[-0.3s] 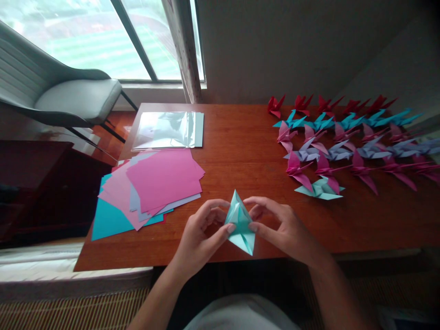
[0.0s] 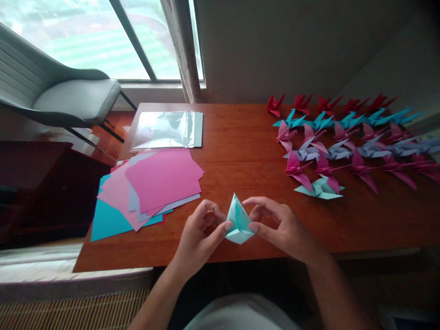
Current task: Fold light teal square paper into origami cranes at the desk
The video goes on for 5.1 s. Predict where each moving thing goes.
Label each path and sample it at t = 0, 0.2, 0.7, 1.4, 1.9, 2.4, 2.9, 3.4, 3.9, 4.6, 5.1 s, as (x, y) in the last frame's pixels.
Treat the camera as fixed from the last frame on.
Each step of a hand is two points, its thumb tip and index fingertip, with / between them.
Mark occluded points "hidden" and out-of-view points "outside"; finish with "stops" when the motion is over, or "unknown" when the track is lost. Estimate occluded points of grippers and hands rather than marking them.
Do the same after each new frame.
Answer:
light teal folded origami paper: (239, 222) (238, 222) (238, 220) (236, 217) (231, 210) (231, 209) (231, 210) (230, 208) (240, 199) (234, 202) (235, 201)
left hand: (231, 223)/(220, 223) (232, 222)/(220, 229) (232, 224)/(227, 221) (227, 218)/(222, 214) (224, 217)/(218, 212) (223, 219)/(219, 217) (221, 218)/(219, 217) (221, 227)/(219, 195) (235, 216)/(235, 208) (224, 205)/(227, 211) (225, 205)/(227, 214)
right hand: (247, 227)/(243, 207) (248, 226)/(248, 213) (247, 222)/(252, 225) (251, 217)/(243, 216) (245, 220)/(241, 219) (247, 214)/(245, 208) (243, 216)/(242, 212) (242, 215)/(243, 212) (245, 213)/(245, 207) (254, 201)/(249, 198) (249, 200)/(248, 196)

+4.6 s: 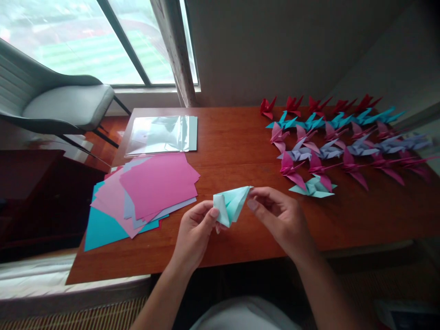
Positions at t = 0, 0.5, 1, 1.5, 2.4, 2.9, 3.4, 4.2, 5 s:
left hand: (220, 208)/(223, 214) (221, 208)/(224, 216) (223, 210)/(224, 214) (224, 212)/(225, 216) (224, 212)/(223, 218) (227, 212)/(225, 218) stops
right hand: (249, 203)/(244, 200) (244, 203)/(243, 198) (244, 204)/(246, 201) (249, 202)/(249, 200) (252, 195)/(252, 196) (254, 198)/(253, 198) (254, 191)/(254, 196) (250, 196)/(251, 196) (254, 192)/(255, 193)

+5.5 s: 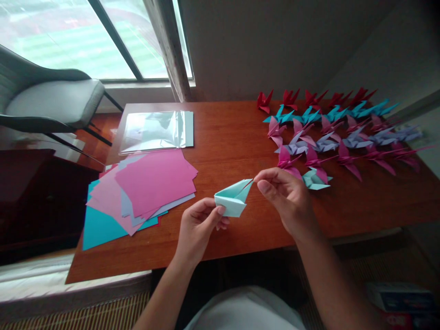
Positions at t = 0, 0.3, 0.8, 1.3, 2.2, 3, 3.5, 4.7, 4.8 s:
light teal folded origami paper: (233, 199) (237, 199) (245, 205) (241, 205) (239, 204) (235, 199) stops
left hand: (225, 206)/(225, 210) (225, 212)/(227, 215) (227, 219)/(235, 216) (220, 218)/(231, 211) (222, 214)/(230, 209) (218, 211)/(225, 206) stops
right hand: (256, 183)/(256, 185) (253, 192)/(254, 195) (266, 195)/(260, 198) (254, 197)/(254, 197) (257, 190)/(261, 197) (253, 190)/(250, 194) (256, 187)/(253, 182) (251, 198)/(247, 195) (256, 192)/(250, 191)

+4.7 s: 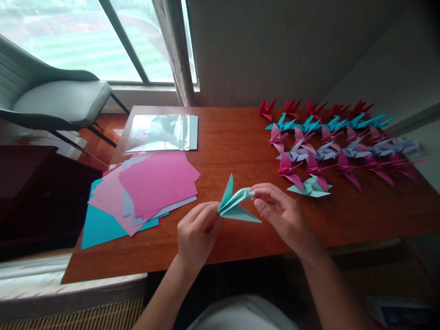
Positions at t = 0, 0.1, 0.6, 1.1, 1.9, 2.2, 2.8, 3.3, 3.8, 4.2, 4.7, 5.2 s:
light teal folded origami paper: (234, 203) (235, 202) (239, 207) (242, 209) (237, 207) (236, 206) (234, 205) (231, 205) (231, 197) stops
left hand: (220, 212)/(224, 208) (221, 212)/(225, 209) (224, 215)/(229, 213) (227, 216)/(233, 217) (222, 215)/(227, 213) (220, 215)/(227, 210) (223, 213)/(226, 202) (214, 202)/(216, 191) (222, 198)/(226, 204) (226, 197)/(231, 202) (229, 200)/(229, 205) (230, 201)/(231, 206)
right hand: (254, 202)/(249, 199) (258, 197)/(253, 195) (255, 196)/(255, 199) (255, 194)/(257, 200) (256, 191)/(254, 196) (249, 196)/(251, 198) (247, 194)/(244, 191) (248, 198)/(244, 193) (253, 192)/(253, 184) (244, 185)/(242, 186) (246, 185)/(243, 190) (245, 185)/(244, 189)

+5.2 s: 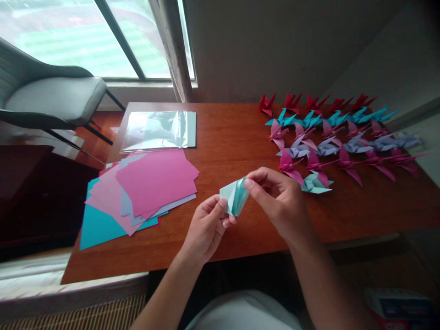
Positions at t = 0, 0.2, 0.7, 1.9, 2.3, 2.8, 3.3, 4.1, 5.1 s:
light teal folded origami paper: (234, 196) (234, 195) (235, 197) (237, 192) (238, 193) (239, 193) (239, 194) (245, 201) (241, 194)
left hand: (230, 199)/(230, 204) (231, 199)/(231, 205) (232, 200)/(231, 206) (233, 209)/(232, 198) (233, 207)/(238, 204) (236, 207)/(238, 210) (238, 206)/(241, 207) (242, 208)/(244, 204) (242, 206)/(238, 209)
right hand: (245, 182)/(244, 187) (247, 182)/(245, 188) (250, 182)/(249, 186) (255, 180)/(255, 185) (255, 182)/(256, 187) (254, 183)/(256, 187) (257, 187)/(253, 186) (260, 184)/(259, 186) (255, 182)/(255, 188)

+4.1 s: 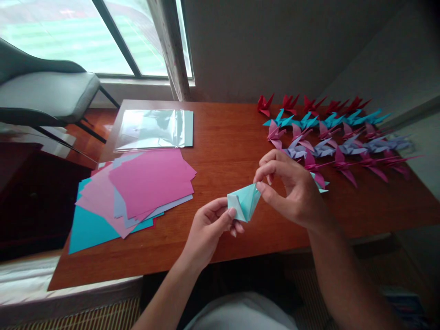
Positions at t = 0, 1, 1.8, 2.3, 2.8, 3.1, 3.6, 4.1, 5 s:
left hand: (240, 209)/(241, 206) (239, 207)/(236, 211) (242, 213)/(241, 211) (241, 208)/(240, 211) (247, 216)/(242, 217) (246, 215)/(240, 221) (248, 216)/(244, 221) (247, 214)/(245, 222) (247, 213)/(245, 219)
right hand: (258, 185)/(257, 188) (253, 183)/(253, 189) (239, 206)/(239, 205) (239, 210)/(243, 212) (240, 199)/(246, 207) (240, 193)/(242, 198) (240, 187)/(240, 194) (246, 179)/(246, 187) (242, 182)/(242, 189)

